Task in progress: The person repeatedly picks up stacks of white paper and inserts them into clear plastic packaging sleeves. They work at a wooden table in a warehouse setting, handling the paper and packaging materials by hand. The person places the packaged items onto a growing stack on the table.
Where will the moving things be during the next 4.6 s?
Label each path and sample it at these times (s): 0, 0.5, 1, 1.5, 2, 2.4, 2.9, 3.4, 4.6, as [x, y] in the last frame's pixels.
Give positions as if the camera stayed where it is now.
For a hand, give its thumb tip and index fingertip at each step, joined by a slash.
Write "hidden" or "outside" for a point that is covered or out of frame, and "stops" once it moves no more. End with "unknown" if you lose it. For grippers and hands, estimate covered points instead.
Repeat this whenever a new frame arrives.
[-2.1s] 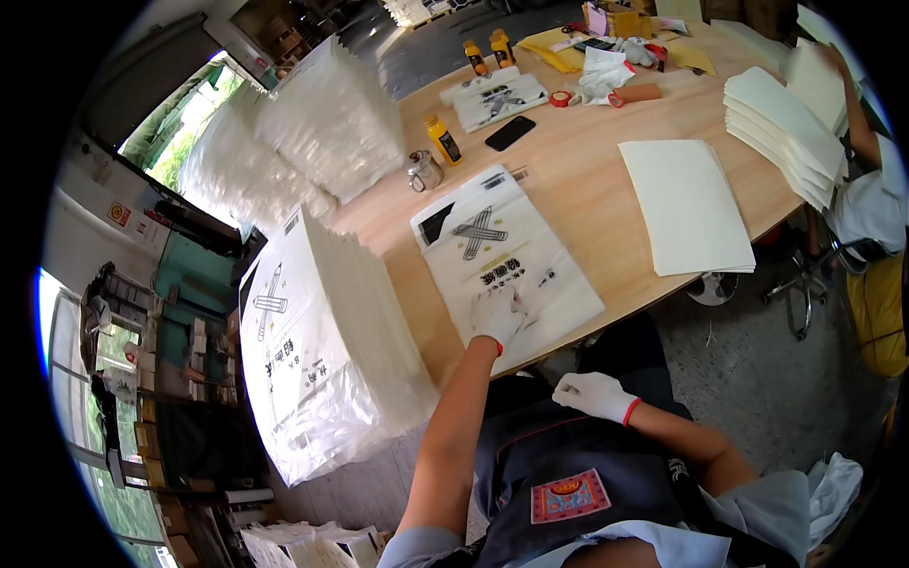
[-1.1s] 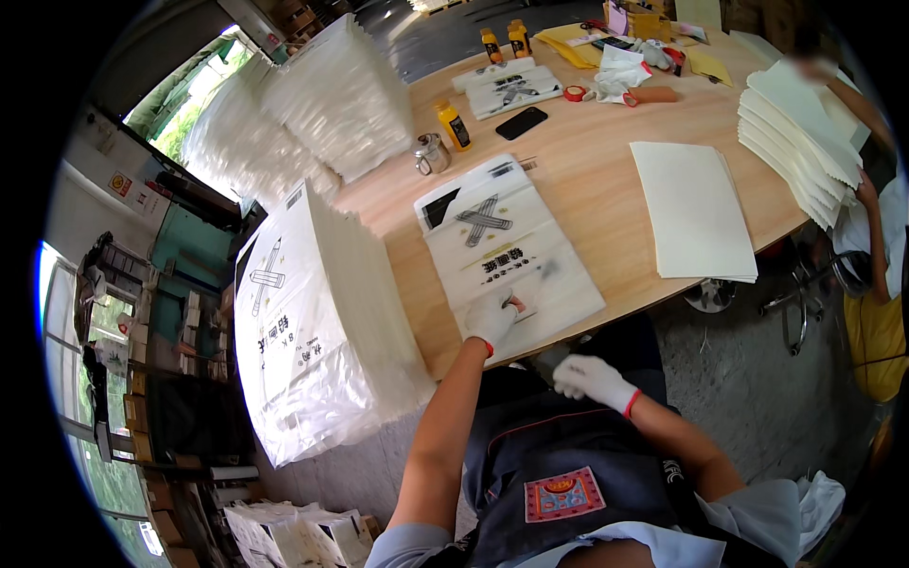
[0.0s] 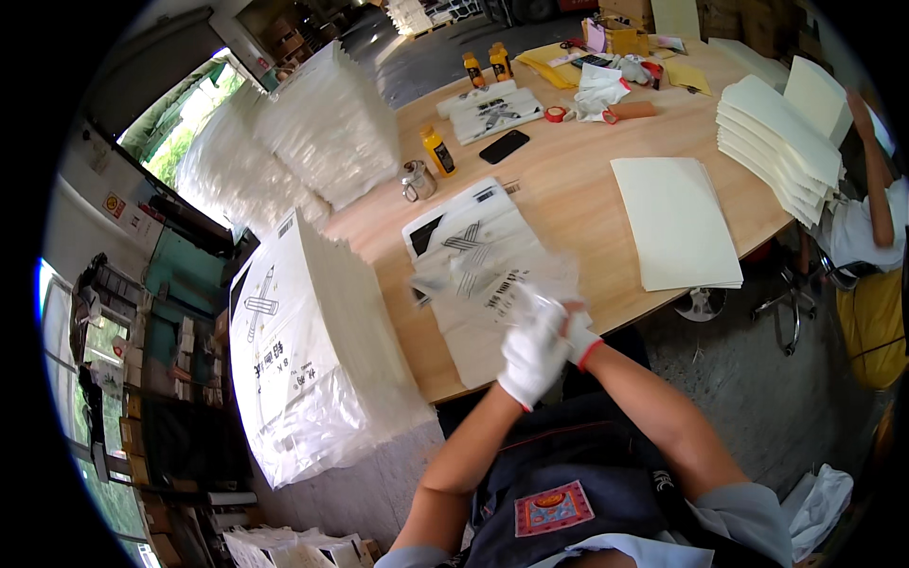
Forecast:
clear printed plastic sleeve: [490, 280] [478, 299] [491, 320] [477, 328] [476, 323] [413, 310] [464, 261] [487, 290] [274, 353]
thin batch of white paper: [675, 222] [675, 222] [679, 216] [613, 316] [592, 288] [543, 340] [542, 319] [532, 320] [521, 307]
left hand: [563, 329]/[575, 308] [535, 340]/[533, 324] [586, 330]/[588, 321] [556, 344]/[554, 311] [493, 311]/[482, 277] [503, 379]/[508, 360] [532, 386]/[545, 360] [540, 369]/[548, 355] [484, 459]/[481, 459]
right hand: [531, 318]/[531, 303] [594, 316]/[589, 303] [663, 272]/[665, 268] [664, 319]/[648, 317] [634, 347]/[645, 337] [585, 356]/[591, 346] [563, 329]/[569, 325] [565, 390]/[553, 365] [640, 404]/[643, 406]

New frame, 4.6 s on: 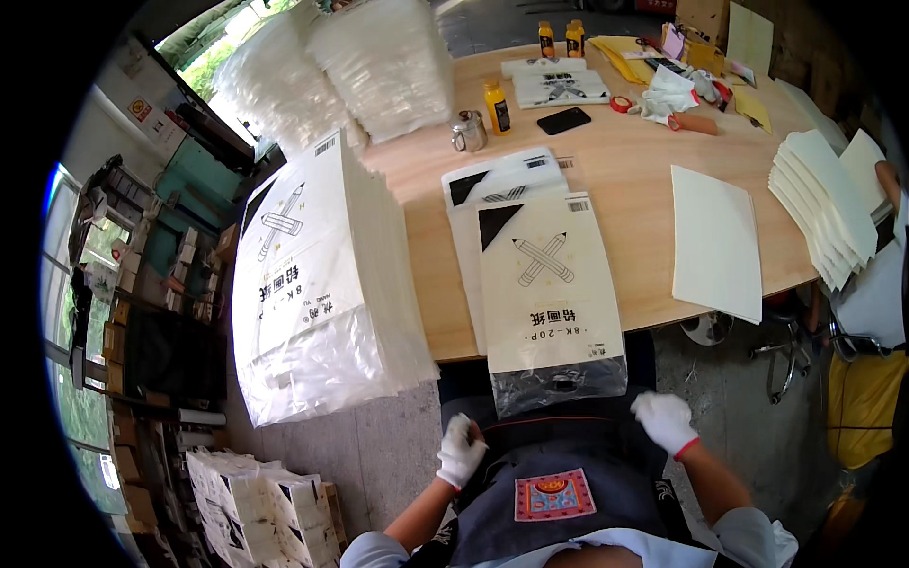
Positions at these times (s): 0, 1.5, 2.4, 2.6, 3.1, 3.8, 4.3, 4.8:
clear printed plastic sleeve: hidden [522, 248] [523, 241] [522, 244] [565, 272] [507, 256] [492, 284] [531, 289]
thin batch of white paper: [717, 241] [717, 241] [717, 241] [717, 241] [717, 241] [715, 241] [646, 306] [644, 310]
left hand: [476, 429]/[473, 429] [540, 305]/[530, 298] [533, 270]/[529, 275] [483, 221]/[487, 219] [645, 396]/[669, 388] [589, 320]/[597, 314] [587, 311]/[586, 306] [623, 377]/[636, 326]
right hand: [640, 409]/[641, 412] [541, 402]/[547, 410] [551, 274]/[552, 275] [585, 295]/[587, 296] [559, 301]/[565, 293] [675, 294]/[680, 280] [642, 347]/[654, 329] [644, 324]/[646, 322]

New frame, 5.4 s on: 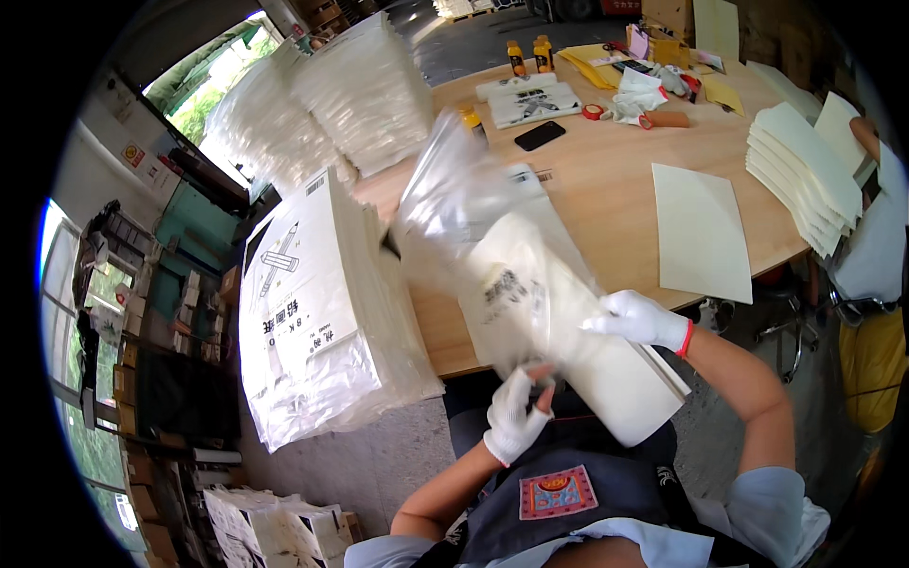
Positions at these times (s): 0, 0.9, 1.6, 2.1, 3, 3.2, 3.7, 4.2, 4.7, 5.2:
clear printed plastic sleeve: [476, 241] [523, 300] [540, 327] [532, 315] [298, 299] stops
thin batch of white paper: [575, 327] [532, 322] [535, 324] [526, 305] hidden hidden hidden hidden hidden hidden
left hand: [549, 389]/[552, 361] [512, 394]/[510, 387] [515, 422]/[503, 425] [489, 386]/[489, 388] [365, 406]/[353, 402] [501, 377]/[495, 373] [525, 303]/[522, 304] [487, 239]/[491, 238] [609, 327]/[624, 312] [568, 325]/[577, 308]
right hand: [592, 324]/[604, 328] [611, 341]/[621, 334] [611, 408]/[625, 410] [608, 354]/[602, 354] [431, 399]/[444, 376] [511, 418]/[522, 413] [548, 378]/[551, 383] [569, 298]/[580, 296] [549, 309]/[552, 302] [627, 316]/[628, 288]

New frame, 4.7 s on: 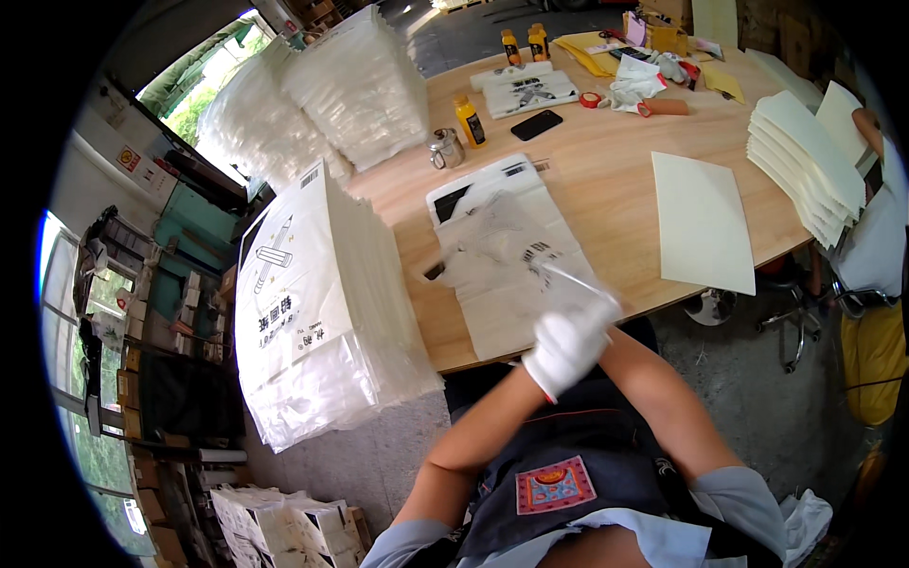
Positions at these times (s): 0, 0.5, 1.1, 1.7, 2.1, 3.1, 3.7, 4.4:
clear printed plastic sleeve: [511, 263] [498, 261] [517, 281] [528, 290] [475, 272] [498, 274] [526, 340] [281, 305]
thin batch of white paper: [702, 222] [702, 222] [684, 246] [635, 294] [588, 284] [548, 310] [537, 347] [531, 306]
left hand: [602, 323]/[618, 307] [562, 321]/[571, 304] [611, 283]/[619, 291] [634, 358]/[622, 320] [478, 262]/[480, 229] [557, 350]/[565, 331] [503, 443]/[498, 448] [479, 438]/[476, 444]
right hand: [541, 306]/[545, 298] [622, 309]/[622, 281] [703, 315]/[690, 290] [631, 315]/[630, 306] [649, 345]/[651, 333] [574, 377]/[571, 353] [632, 413]/[642, 412] [638, 390]/[639, 391]

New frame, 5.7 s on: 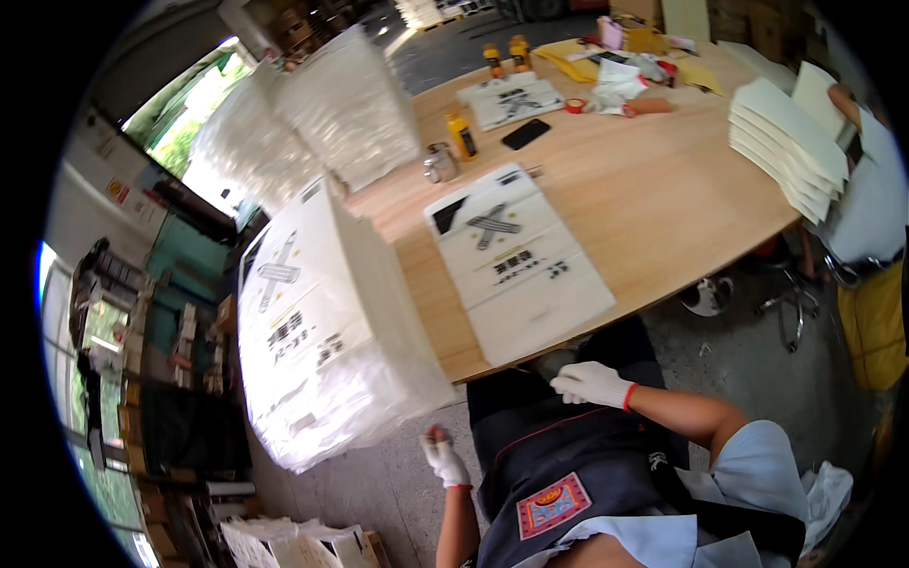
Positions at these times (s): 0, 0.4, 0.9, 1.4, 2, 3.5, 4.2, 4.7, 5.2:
large staggered stack of white paper: [788, 145] [788, 145] [788, 145] [788, 145] [788, 145] [786, 153] [756, 164] [698, 176] [692, 175]
left hand: [438, 431]/[437, 426] [565, 405]/[566, 397] [611, 396]/[613, 387] [668, 372]/[670, 369] [713, 271]/[712, 275] [752, 203]/[748, 201] [710, 217]/[703, 208] [651, 208]/[648, 215] [634, 221]/[633, 227]
right hand: [555, 382]/[564, 392] [620, 376]/[618, 383] [659, 384]/[648, 381] [686, 394]/[677, 388] [686, 454]/[687, 450] [844, 210]/[836, 211] [820, 222]/[811, 223] [777, 228]/[767, 230] [772, 225]/[762, 226]

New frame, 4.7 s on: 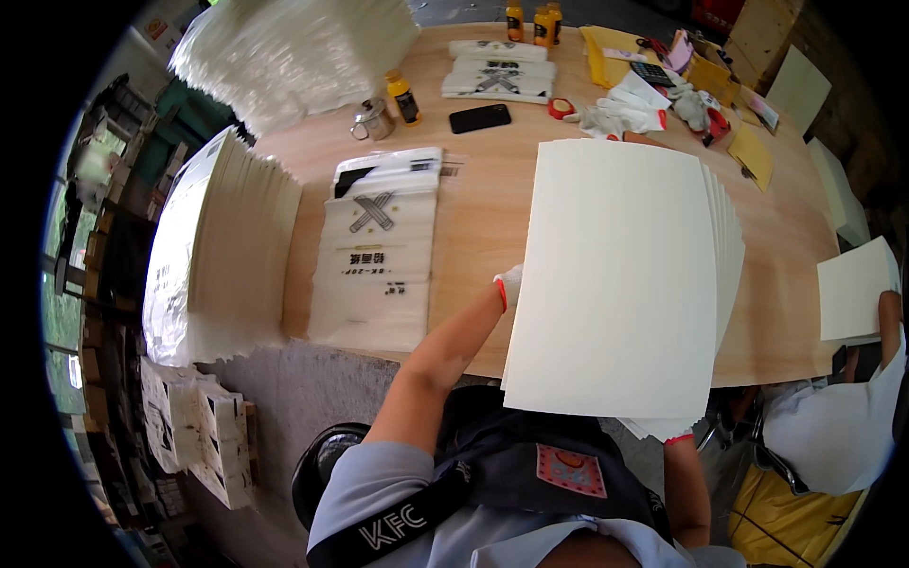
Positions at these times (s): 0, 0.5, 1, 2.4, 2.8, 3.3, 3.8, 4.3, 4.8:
clear printed plastic sleeve: [372, 251] [372, 251] [372, 251] [372, 251] [372, 251] [372, 251] [384, 251] [390, 246] [398, 246]
large staggered stack of white paper: [622, 277] [610, 273] [585, 267] stops
black swivel stool: [335, 471] [335, 471] [335, 471] [398, 508] [423, 536] outside hidden hidden hidden
left hand: [573, 265]/[575, 267] [547, 267]/[551, 269] [484, 280]/[487, 268] [415, 559]/[417, 537] outside [402, 482]/[379, 472] [384, 333]/[383, 319] [377, 317]/[378, 313] [383, 295]/[386, 294]
right hand: [707, 378]/[698, 368] [701, 372]/[694, 361] [688, 351]/[681, 342] [648, 346]/[653, 336] [556, 351]/[557, 339] [531, 390]/[532, 377] [523, 457]/[536, 447] [510, 414]/[513, 411] [434, 377]/[431, 373]

